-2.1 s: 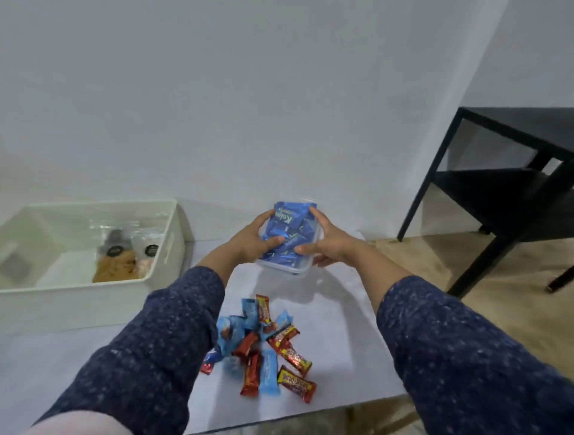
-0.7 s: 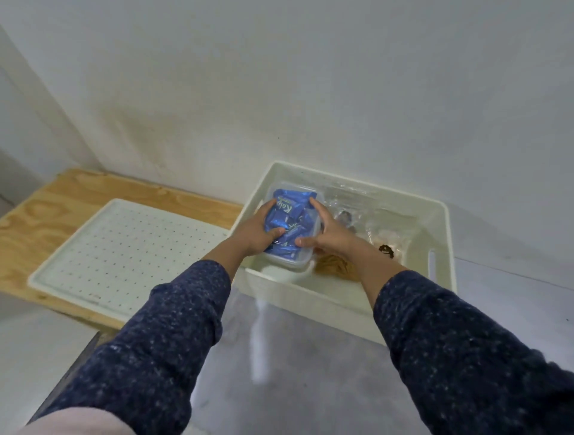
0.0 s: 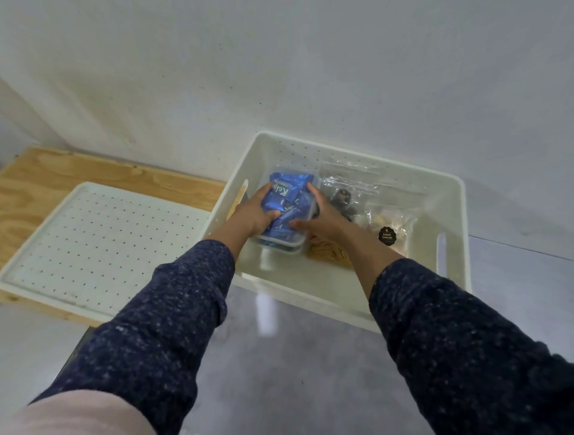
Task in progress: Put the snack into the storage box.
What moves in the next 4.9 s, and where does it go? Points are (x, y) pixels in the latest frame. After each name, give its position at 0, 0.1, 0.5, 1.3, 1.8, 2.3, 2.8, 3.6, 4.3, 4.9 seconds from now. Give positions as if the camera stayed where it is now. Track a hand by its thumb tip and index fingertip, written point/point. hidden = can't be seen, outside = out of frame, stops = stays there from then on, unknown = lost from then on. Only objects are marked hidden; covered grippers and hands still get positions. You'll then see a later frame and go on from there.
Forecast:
handful of blue wrapped snacks: (473, 423) (473, 423) (473, 423) (473, 423) (473, 423) (478, 422) (470, 416) (547, 385) (349, 235) hidden
handful of red, yellow and blue snack bars: outside outside outside outside outside outside outside outside (402, 243) (366, 287)
left hand: (279, 210)/(269, 180) (279, 209)/(268, 180) (268, 215)/(259, 208) (459, 392)/(430, 336) outside outside/(504, 417) outside/(497, 434) outside (370, 262)/(365, 240) (383, 249)/(368, 217)
right hand: (288, 224)/(309, 185) (288, 224)/(308, 184) (320, 228)/(323, 215) outside outside outside outside outside (405, 253)/(402, 228) (407, 265)/(432, 216)

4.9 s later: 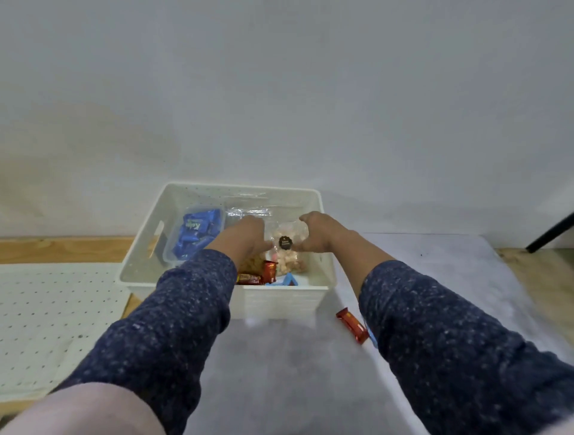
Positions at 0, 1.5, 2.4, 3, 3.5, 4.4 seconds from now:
handful of red and light blue snack bars: (354, 326) (370, 320) (372, 313) (390, 264) (279, 229) (275, 277)
handful of light blue and red snack bars: hidden (400, 305) (410, 300) (419, 251) (312, 225) hidden
left hand: (274, 242)/(262, 225) (409, 341)/(390, 310) (386, 326)/(375, 315) (394, 280)/(390, 265) (281, 247)/(273, 235) (333, 266)/(315, 245)
right hand: (290, 247)/(301, 213) (405, 331)/(393, 309) (405, 317)/(410, 309) (414, 268)/(421, 260) (307, 241)/(306, 223) (345, 255)/(350, 225)

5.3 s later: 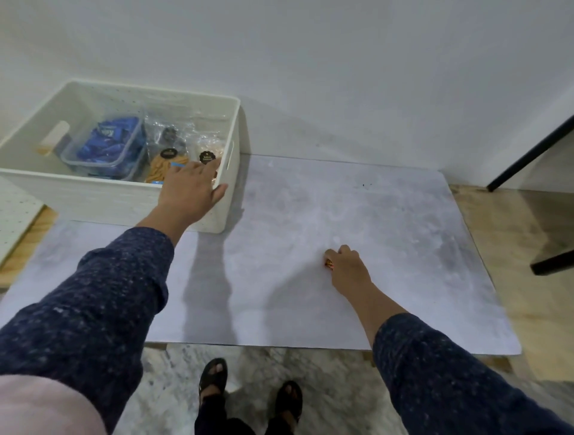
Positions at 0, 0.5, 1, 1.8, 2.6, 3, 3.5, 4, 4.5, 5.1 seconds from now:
red Beng-Beng snack bar: (328, 264) (242, 162) hidden hidden hidden hidden hidden hidden hidden hidden
white perforated box lid: (13, 215) (13, 215) (13, 215) (13, 215) outside outside outside outside (61, 171) (127, 160)
left hand: (225, 182)/(215, 159) (205, 182)/(189, 154) (21, 152)/(4, 138) outside outside outside outside outside outside (121, 209)/(45, 206)
right hand: (341, 266)/(329, 256) (263, 172)/(248, 161) (136, 143)/(135, 133) outside outside outside outside outside (55, 179)/(81, 123) (182, 151)/(204, 127)

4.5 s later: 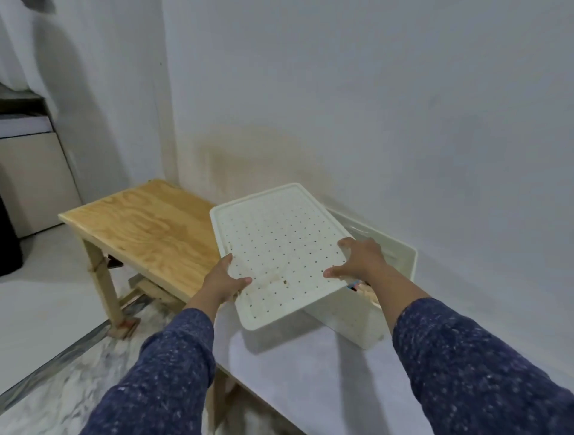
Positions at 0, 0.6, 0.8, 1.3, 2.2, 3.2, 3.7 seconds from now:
white perforated box lid: (283, 251) (330, 262) (343, 262) (341, 260) (341, 249) (332, 251) (332, 251)
left hand: (251, 279)/(229, 255) (333, 302)/(289, 277) (355, 302)/(310, 281) (371, 293)/(320, 264) (376, 279)/(322, 256) (361, 276)/(330, 251) (353, 277)/(344, 258)
right hand: (323, 271)/(340, 241) (395, 282)/(406, 268) (403, 283)/(415, 267) (398, 279)/(414, 267) (404, 260)/(414, 249) (394, 268)/(406, 261) (391, 291)/(406, 278)

